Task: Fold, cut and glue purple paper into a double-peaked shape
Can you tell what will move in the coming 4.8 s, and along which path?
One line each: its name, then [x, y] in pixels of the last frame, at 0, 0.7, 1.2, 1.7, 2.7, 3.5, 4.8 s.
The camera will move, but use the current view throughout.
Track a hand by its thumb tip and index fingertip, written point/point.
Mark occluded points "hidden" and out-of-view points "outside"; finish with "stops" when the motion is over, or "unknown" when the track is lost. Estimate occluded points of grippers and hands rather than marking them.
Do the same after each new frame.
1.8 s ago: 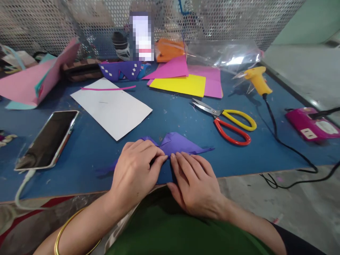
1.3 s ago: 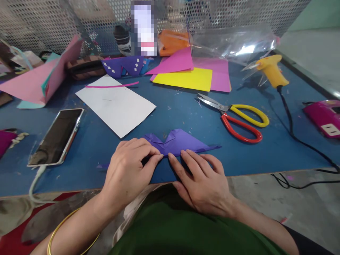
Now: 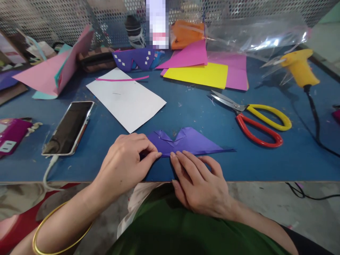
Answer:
left hand: [159, 150]/[155, 158] [153, 151]/[150, 159] [151, 152]/[146, 160] [146, 153]/[142, 161] [139, 147]/[136, 157] [140, 153]/[131, 159] [103, 160]/[114, 156]
right hand: [174, 178]/[171, 155] [163, 181]/[163, 158] [162, 181]/[161, 158] [155, 183]/[153, 162] [147, 185]/[149, 159] [145, 186]/[146, 158] [137, 184]/[136, 161]

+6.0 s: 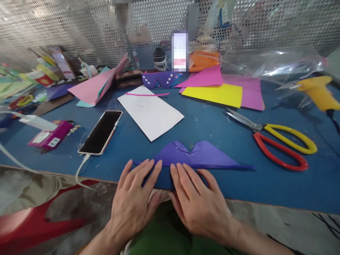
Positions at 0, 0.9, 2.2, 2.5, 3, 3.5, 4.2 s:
left hand: [159, 188]/[162, 164] [186, 192]/[191, 168] [219, 198]/[214, 166] [219, 199]/[216, 167] [214, 193]/[215, 166] [211, 191]/[214, 166] [207, 188]/[214, 166]
right hand: [170, 191]/[170, 167] [215, 185]/[215, 162] [214, 159]/[229, 165] [218, 162]/[231, 167] [225, 164]/[239, 167] [243, 161]/[261, 164] [226, 162]/[242, 168]

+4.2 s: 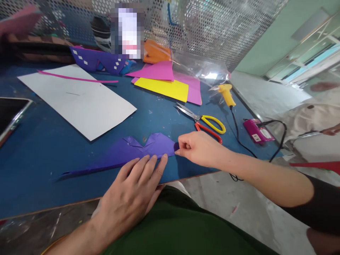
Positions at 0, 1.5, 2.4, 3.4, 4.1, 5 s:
left hand: [160, 180]/[165, 158] [146, 191]/[135, 164] [105, 195]/[99, 169] [99, 201]/[91, 174] [114, 196]/[113, 170] [114, 193]/[109, 168]
right hand: [176, 152]/[186, 155] [162, 184]/[158, 160] [162, 181]/[157, 160] [118, 205]/[116, 175] [123, 201]/[116, 174] [191, 170]/[191, 152]

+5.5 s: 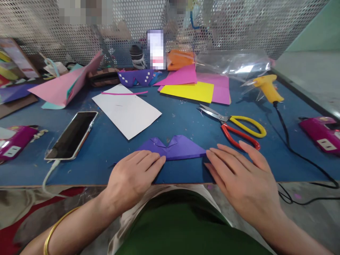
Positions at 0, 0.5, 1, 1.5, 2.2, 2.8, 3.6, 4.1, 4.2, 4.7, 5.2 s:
left hand: [157, 163]/[164, 157] [159, 164]/[164, 158] [162, 162]/[165, 160] [161, 158]/[164, 159] [160, 148]/[158, 158] [161, 147]/[157, 155] [167, 151]/[167, 156] [169, 149]/[164, 156] [169, 148]/[164, 156] [170, 148]/[165, 155] [190, 175]/[183, 151]
right hand: [211, 163]/[205, 154] [181, 163]/[178, 163] [182, 157]/[177, 160] [175, 154]/[170, 159] [175, 151]/[172, 158] [176, 150]/[168, 142] [182, 153]/[178, 149] [187, 150]/[185, 145] [189, 150]/[187, 146] [190, 150]/[187, 144] [195, 150]/[195, 148]

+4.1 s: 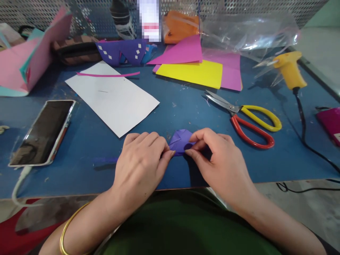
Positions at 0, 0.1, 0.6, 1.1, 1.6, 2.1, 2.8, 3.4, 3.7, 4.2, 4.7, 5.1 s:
left hand: [170, 148]/[164, 157] [170, 147]/[164, 157] [171, 148]/[165, 155] [195, 179]/[186, 150] [199, 186]/[188, 150] [202, 184]/[196, 149] [207, 184]/[202, 150] [208, 181]/[203, 148] [206, 180]/[204, 148] [204, 180]/[202, 151] stops
right hand: [190, 148]/[189, 144] [193, 148]/[192, 144] [194, 147]/[191, 142] [199, 147]/[201, 147] [201, 147]/[205, 144] [210, 144]/[213, 144] [211, 145]/[212, 141] [205, 143]/[211, 141] [234, 142]/[233, 141] [206, 170]/[201, 150] [212, 173]/[207, 151] [220, 174]/[217, 149]

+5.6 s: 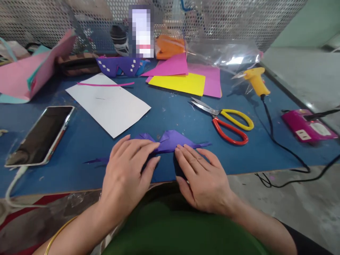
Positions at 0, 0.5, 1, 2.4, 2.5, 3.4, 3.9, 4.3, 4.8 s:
left hand: [157, 155]/[162, 146] [155, 146]/[151, 153] [153, 147]/[148, 154] [140, 149]/[134, 157] [139, 149]/[133, 158] [135, 151]/[129, 158] [131, 152]/[124, 159] [131, 151]/[121, 158] [123, 150]/[113, 157]
right hand: [179, 175]/[175, 151] [173, 174]/[171, 150] [161, 176]/[158, 153] [149, 179]/[144, 156] [149, 179]/[144, 156] [139, 180]/[138, 156] [139, 181]/[139, 157] [139, 181]/[135, 156] [140, 179]/[135, 155]

